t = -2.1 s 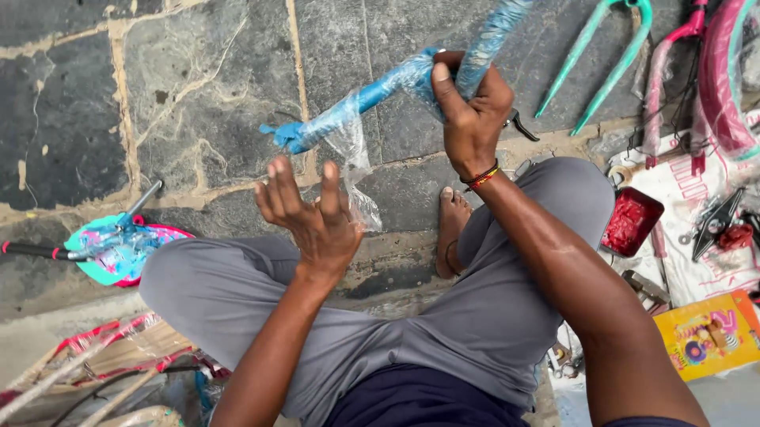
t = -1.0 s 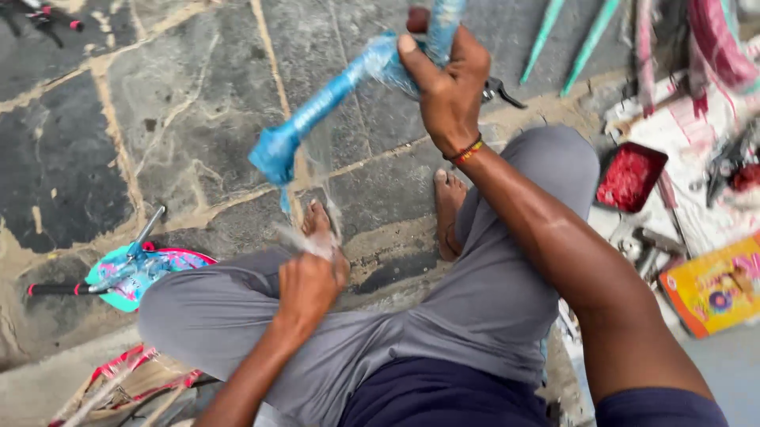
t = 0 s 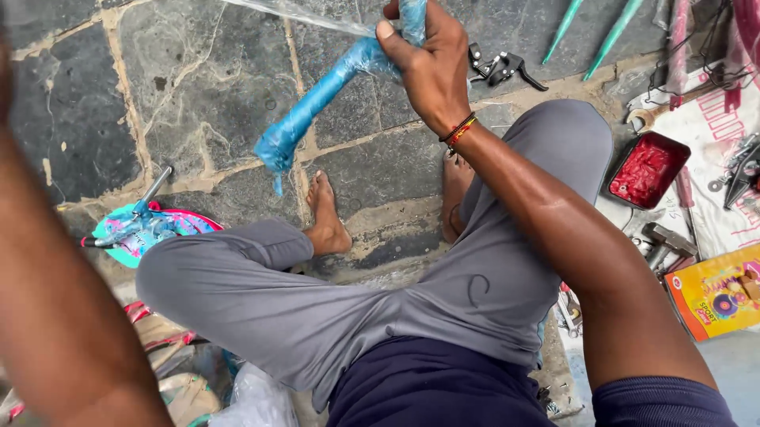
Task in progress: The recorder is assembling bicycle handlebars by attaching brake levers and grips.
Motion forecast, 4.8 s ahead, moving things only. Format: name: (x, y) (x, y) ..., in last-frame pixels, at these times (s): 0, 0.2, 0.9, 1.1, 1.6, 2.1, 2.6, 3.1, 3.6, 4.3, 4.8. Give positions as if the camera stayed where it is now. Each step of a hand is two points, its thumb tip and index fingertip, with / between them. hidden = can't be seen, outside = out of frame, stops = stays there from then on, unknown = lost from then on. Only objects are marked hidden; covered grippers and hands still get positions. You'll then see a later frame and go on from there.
chrome handlebar with blue wrapping: (386, 53) (370, 53) (318, 89) (301, 104) (263, 110) (276, 167) (201, 117) (210, 142) (155, 129) (231, 147) (173, 100)
clear plastic wrap piece: (297, 14) (233, 59) (293, 115) (313, 134) (375, 191) (375, 191) hidden hidden hidden hidden hidden
clear plastic wrap strip: hidden hidden hidden hidden (309, 129) (364, 41) (305, 154) (360, 208) (373, 178) (356, 215) (356, 215)
blue plastic wrap strip: (291, 130) (286, 138) (272, 2) (310, 69) (289, 64) (380, 57) (237, 15) (275, 9) outside (170, 48) (170, 82)
left hand: (13, 35)/(21, 65) (116, 57)/(162, 50) (332, 118)/(304, 73) (294, 103)/(284, 104) (226, 91)/(242, 100) (238, 157)/(244, 147) (132, 110)/(179, 110) (114, 127)/(196, 123) (74, 147)/(141, 137) (151, 134)/(182, 134) (134, 99)/(189, 96)
right hand: (389, 19)/(397, 18) (368, 27)/(373, 18) (347, 106)/(321, 74) (356, 75)/(341, 46) (340, 132)/(337, 129) outside/(400, 1) (415, 189)/(422, 195) (305, 131)/(294, 53) (400, 172)/(399, 167) (394, 105)/(397, 101) (292, 108)/(285, 65)

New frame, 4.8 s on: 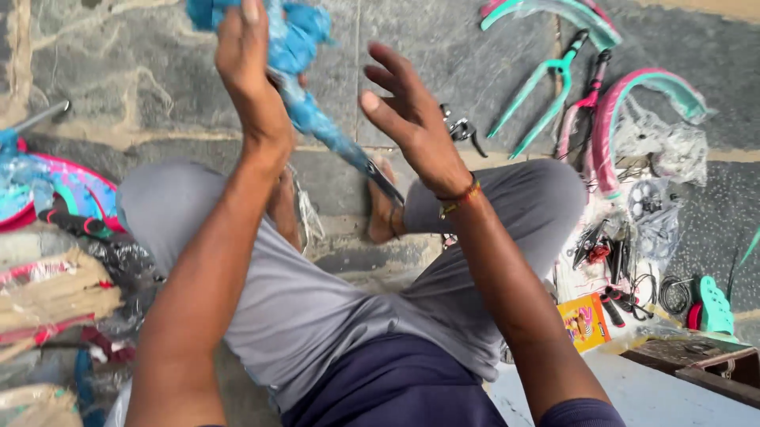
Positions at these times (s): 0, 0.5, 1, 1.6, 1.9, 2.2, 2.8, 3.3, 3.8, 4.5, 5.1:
chrome handlebar with blue wrapping: (287, 45) (474, 107) (471, 121) (498, 120) (488, 111) (494, 98) (373, 100) (361, 118) (377, 130) (388, 142) (403, 121)
blue plastic wrap strip: (297, 30) (367, 76) (337, 189) (331, 39) (417, 207) (352, 153) (449, 135) (399, 184) (403, 172) (380, 191) (395, 145)
left hand: (272, 25)/(288, 49) (372, 104)/(363, 64) (344, 131)/(356, 120) outside (362, 179)/(361, 188) (271, 183)/(279, 185) (375, 86)/(356, 87) (357, 79)/(344, 95) (372, 91)/(358, 107) (406, 104)/(387, 97) (401, 129)/(405, 108)
right hand: (376, 106)/(376, 70) (474, 104)/(480, 105) (492, 115)/(499, 93) (509, 117)/(504, 73) (497, 101)/(495, 77) (506, 101)/(501, 79) (425, 148)/(425, 107) (406, 174)/(395, 170) (414, 154)/(420, 126) (411, 160)/(419, 152) (420, 150)/(430, 150)

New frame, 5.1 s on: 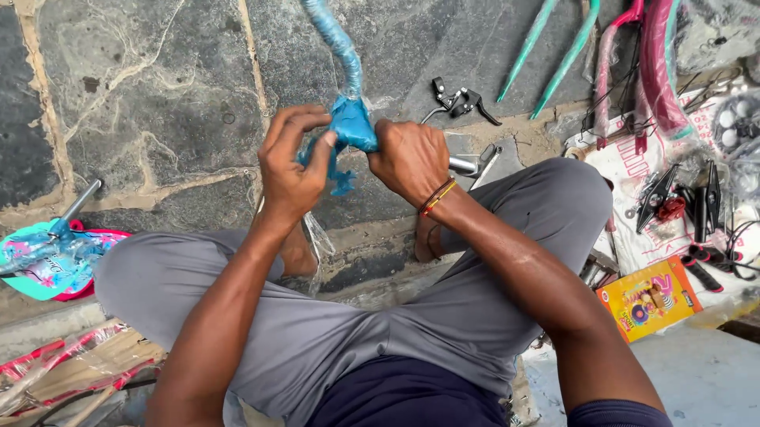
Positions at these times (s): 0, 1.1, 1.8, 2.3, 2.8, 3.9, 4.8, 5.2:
chrome handlebar with blue wrapping: (350, 125) (355, 138) (351, 118) (369, 112) (297, 125) (318, 236) (292, 199) (294, 186)
blue plastic wrap strip: (332, 160) (324, 177) (337, 153) (367, 116) (346, 176) (332, 87) (344, 235) (330, 193)
left hand: (335, 141)/(329, 119) (296, 118)/(296, 115) (327, 118)/(323, 123) (344, 181)/(323, 159) (283, 90)/(293, 99) (302, 207)/(289, 197) (287, 197)/(284, 173) (311, 189)/(301, 177)
right hand: (378, 148)/(390, 146) (381, 157)/(403, 157) (384, 151)/(403, 153) (399, 120)/(426, 130) (370, 136)/(376, 100) (319, 9)/outside (364, 225)/(376, 193) (345, 150)/(367, 125)

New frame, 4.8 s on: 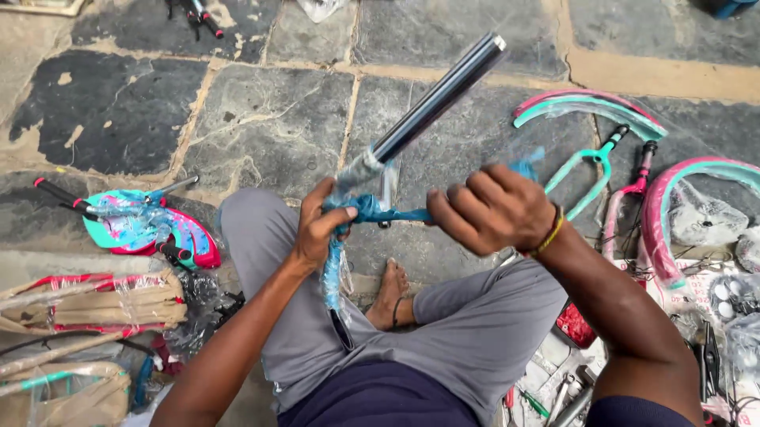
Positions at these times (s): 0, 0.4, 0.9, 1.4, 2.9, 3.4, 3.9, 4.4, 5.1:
chrome handlebar with blue wrapping: (354, 210) (357, 202) (375, 216) (346, 213) (381, 93) (377, 105) (394, 179) (421, 142) (404, 232)
blue plastic wrap strip: (406, 215) (401, 191) (405, 177) (362, 263) (418, 180) (406, 197) (510, 129) (383, 192) (423, 225)
left hand: (353, 206)/(354, 191) (369, 208)/(365, 198) (382, 227)/(387, 207) (353, 218)/(355, 199) (380, 72)/(375, 79) (379, 86)/(376, 90) (414, 167)/(412, 170) (436, 121)/(430, 127) (429, 226)/(431, 219)
right hand: (422, 211)/(436, 191) (420, 166)/(439, 152) (418, 139)/(426, 127) (375, 306)/(379, 299) (429, 272)/(412, 273) (434, 282)/(432, 271) (598, 69)/(599, 62) (361, 250)/(358, 248) (434, 218)/(420, 214)

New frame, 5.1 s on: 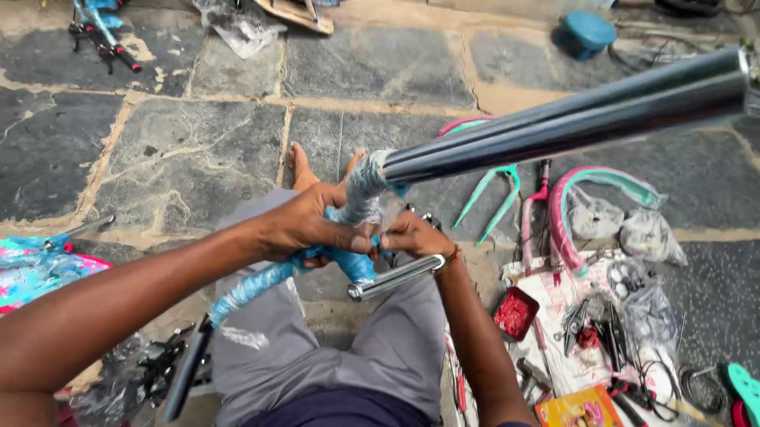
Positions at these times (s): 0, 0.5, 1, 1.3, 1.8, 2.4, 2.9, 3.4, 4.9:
chrome handlebar with blue wrapping: (344, 249) (345, 239) (346, 249) (345, 251) (372, 267) (348, 272) (364, 243) (358, 268) (370, 285)
blue plastic wrap strip: (370, 247) (339, 254) (350, 256) (332, 244) (367, 280) (347, 291) (354, 265) (352, 287) (366, 299)
left hand: (365, 241)/(369, 236) (374, 215)/(365, 236) (371, 231)/(351, 226) (339, 305)/(331, 292) (362, 291)/(356, 289) (346, 284)/(346, 284) (354, 261)/(357, 258) (351, 288)/(355, 284) (354, 311)/(353, 293)
right hand: (379, 239)/(367, 237) (390, 271)/(395, 257) (349, 257)/(345, 256) (351, 265)/(346, 262) (371, 278)/(364, 273) (364, 283)/(362, 281) (380, 263)/(376, 260) (370, 283)/(368, 283) (388, 300)/(379, 303)

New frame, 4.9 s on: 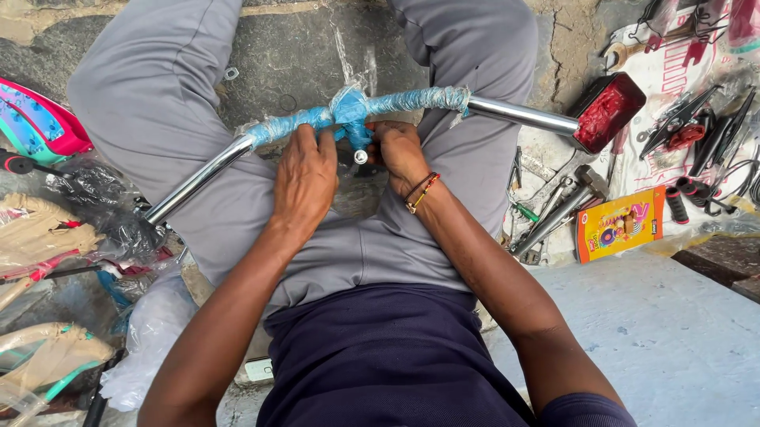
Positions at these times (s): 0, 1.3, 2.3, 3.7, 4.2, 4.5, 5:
chrome handlebar with blue wrapping: (349, 108) (359, 102) (350, 103) (296, 123) outside (190, 7) (241, 51)
blue plastic wrap strip: (344, 130) (366, 118) (360, 131) (336, 157) (270, 67) (249, 75) (249, 92)
left hand: (330, 158)/(324, 132) (361, 138)/(362, 127) (309, 83)/(331, 79) (228, 111)/(276, 108) (236, 57)/outside (199, 12)/outside (222, 46)/(245, 54)
right hand: (376, 125)/(363, 128) (379, 127)/(384, 117) (382, 122)/(389, 124) (390, 204)/(400, 183) (375, 246)/(370, 219) (258, 415)/(234, 359) (421, 152)/(414, 129)

